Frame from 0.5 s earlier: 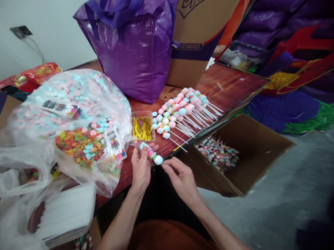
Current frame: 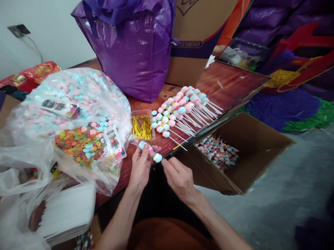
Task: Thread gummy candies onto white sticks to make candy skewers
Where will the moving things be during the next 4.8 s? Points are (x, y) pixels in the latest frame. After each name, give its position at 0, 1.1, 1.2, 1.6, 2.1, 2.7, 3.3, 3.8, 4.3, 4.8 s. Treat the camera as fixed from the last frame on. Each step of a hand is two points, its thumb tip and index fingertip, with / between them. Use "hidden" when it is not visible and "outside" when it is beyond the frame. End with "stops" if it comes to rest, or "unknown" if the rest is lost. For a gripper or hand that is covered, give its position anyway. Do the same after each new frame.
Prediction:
pastel candy skewer: (151, 151) (141, 145) (142, 143) (143, 137) (134, 142) (113, 147) (121, 140) (122, 140) (122, 138) (139, 136)
clear printed candy wrapper: (142, 146) (139, 143) (140, 141) (143, 138) (134, 142) (111, 144) (121, 137) (122, 136) (122, 135) (139, 133)
gold twist tie: hidden hidden hidden hidden hidden hidden hidden hidden (142, 128) (134, 148)
left hand: (149, 144)/(150, 146) (146, 144)/(152, 145) (147, 144)/(153, 146) (156, 150)/(162, 152) (144, 148)/(148, 149) (119, 154)/(122, 155) (123, 150)/(123, 156) (123, 149)/(124, 152) (125, 148)/(122, 150) (137, 148)/(136, 152)
right hand: (166, 164)/(159, 164) (160, 165)/(157, 173) (160, 169)/(160, 179) (156, 161)/(156, 172) (149, 164)/(150, 175) (134, 151)/(135, 161) (142, 131)/(141, 132) (142, 134)/(142, 134) (145, 129)/(142, 133) (138, 149)/(142, 154)

